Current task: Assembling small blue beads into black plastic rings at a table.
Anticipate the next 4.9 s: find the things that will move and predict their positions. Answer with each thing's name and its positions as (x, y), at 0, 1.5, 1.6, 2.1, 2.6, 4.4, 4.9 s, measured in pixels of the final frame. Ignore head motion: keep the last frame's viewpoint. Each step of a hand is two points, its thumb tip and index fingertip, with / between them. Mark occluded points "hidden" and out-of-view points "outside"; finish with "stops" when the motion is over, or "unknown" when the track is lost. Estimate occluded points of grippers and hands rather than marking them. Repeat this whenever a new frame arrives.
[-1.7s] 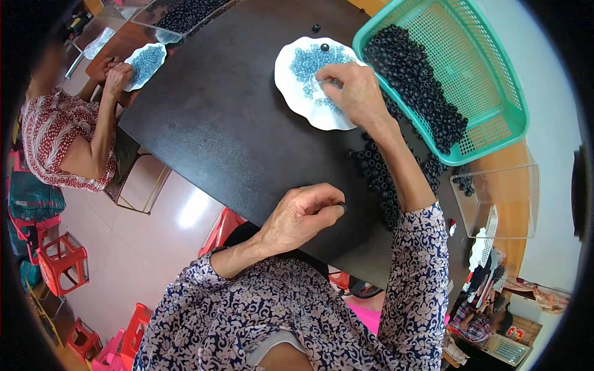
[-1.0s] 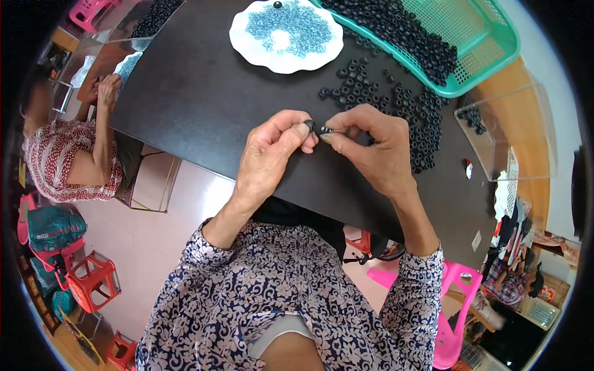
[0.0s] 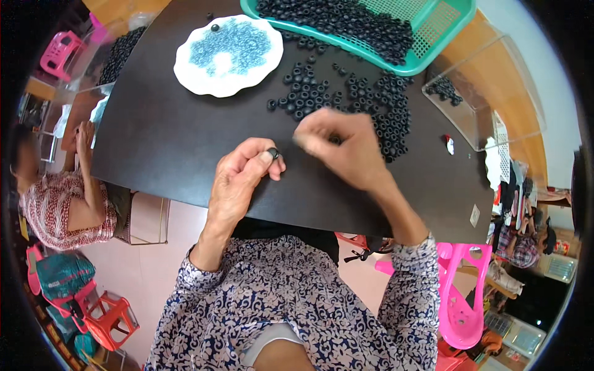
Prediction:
small black plastic insert: hidden (298, 136) (293, 143) (288, 147) (287, 145) hidden hidden
left hand: (266, 153)/(278, 153) (272, 148)/(281, 147) (269, 147)/(279, 146) (267, 149)/(279, 145) (268, 149)/(281, 145) (279, 156)/(290, 148) (280, 155)/(292, 155)
right hand: (307, 135)/(306, 132) (303, 145)/(296, 133) (298, 152)/(292, 139) (294, 155)/(291, 137) (294, 154)/(288, 138) (291, 163)/(291, 144) (290, 161)/(292, 144)

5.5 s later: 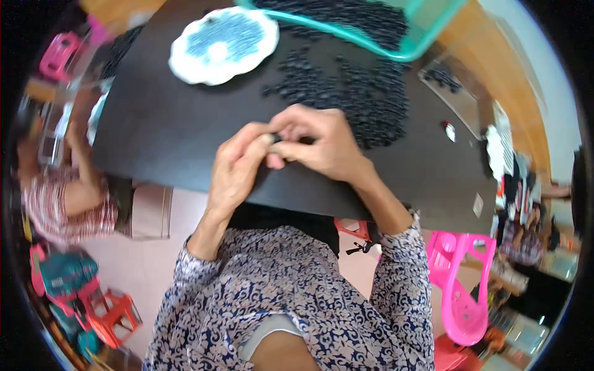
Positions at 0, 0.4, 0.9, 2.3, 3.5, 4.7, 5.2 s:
black plastic ring: hidden hidden hidden (269, 128) (274, 139) (287, 152) (262, 142)
left hand: (264, 136)/(278, 137) (267, 143)/(276, 142) (271, 148)/(277, 143) (258, 127)/(274, 123) (268, 139)/(279, 138) (282, 159)/(286, 148) (255, 146)/(267, 141)
right hand: (278, 147)/(277, 131) (426, 81)/(426, 80) (370, 60)/(369, 54) (278, 141)/(272, 122) (349, 62)/(344, 56) (219, 54)/(217, 51) (279, 125)/(277, 116)

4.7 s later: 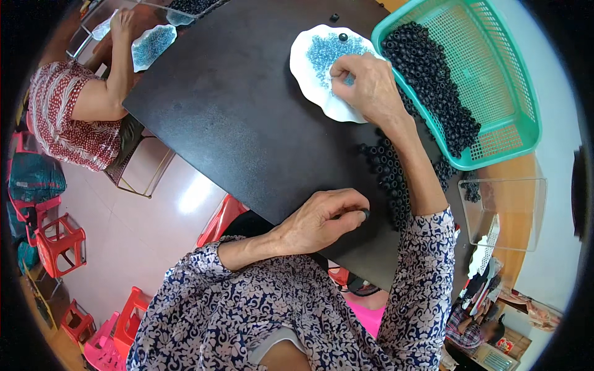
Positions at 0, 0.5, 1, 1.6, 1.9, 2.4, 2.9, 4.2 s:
black plastic ring: (365, 213) (351, 194) (357, 206) (351, 201) (356, 202) (358, 202) (360, 192) (365, 203)
small blue bead: hidden (373, 183) (361, 211) hidden hidden hidden hidden hidden
small black plastic insert: hidden hidden hidden hidden hidden (421, 159) (369, 198) (368, 209)
left hand: (360, 218)/(364, 208) (346, 196)/(353, 195) (355, 208)/(359, 204) (350, 201)/(353, 201) (355, 201)/(358, 203) (358, 202)/(360, 203) (357, 191)/(362, 193) (363, 202)/(366, 203)
right hand: (342, 79)/(340, 73) (373, 189)/(378, 184) (361, 216)/(366, 210) (363, 209)/(365, 202) (434, 164)/(435, 155) (423, 165)/(424, 156) (367, 204)/(376, 198) (365, 214)/(372, 211)

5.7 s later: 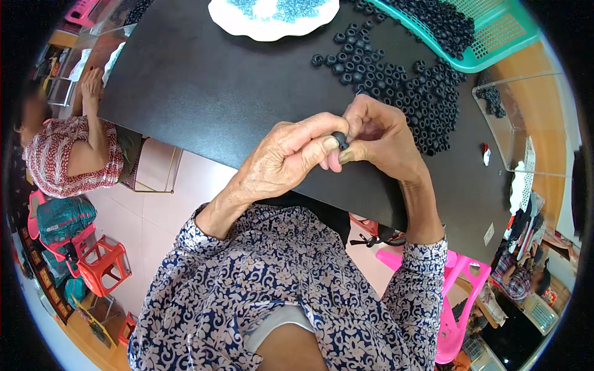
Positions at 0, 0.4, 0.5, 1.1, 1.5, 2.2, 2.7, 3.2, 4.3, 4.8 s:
black plastic ring: (340, 140) (338, 134) (337, 128) (334, 123) (349, 131) hidden hidden hidden hidden hidden
left hand: (337, 140)/(346, 137) (337, 135)/(347, 129) (333, 128)/(345, 130) (325, 119)/(341, 122) (325, 122)/(332, 124) (320, 127)/(332, 125) (330, 138)/(340, 135) (334, 142)/(344, 138) (339, 152)/(350, 141) (343, 157)/(352, 143)
right hand: (342, 154)/(352, 137) (335, 142)/(351, 128) (341, 145)/(354, 127) (336, 132)/(339, 116) (359, 141)/(361, 124) (467, 73)/(462, 72) (418, 43)/(417, 40) (392, 13)/(379, 4) outside outside

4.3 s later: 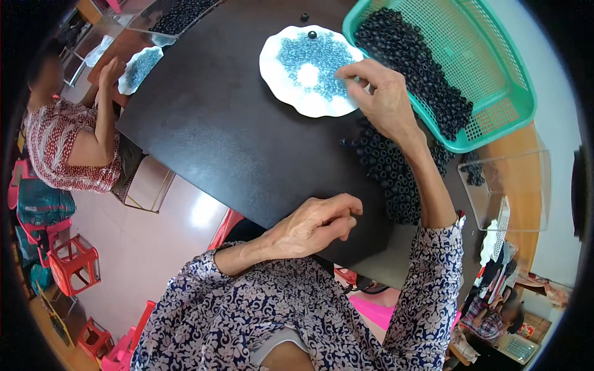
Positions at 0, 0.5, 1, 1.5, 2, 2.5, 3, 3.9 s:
left hand: (349, 221)/(357, 212) (351, 227)/(359, 214) (352, 229)/(360, 215) (353, 230)/(360, 218) (356, 229)/(358, 219) (353, 232)/(360, 219) (352, 233)/(360, 220) (393, 183)/(397, 174)
right hand: (351, 80)/(345, 72) (320, 68)/(320, 63) (330, 63)/(324, 57) (335, 63)/(331, 59) (330, 74)/(331, 70) (322, 75)/(320, 69) (322, 78)/(319, 74) (437, 162)/(437, 153)

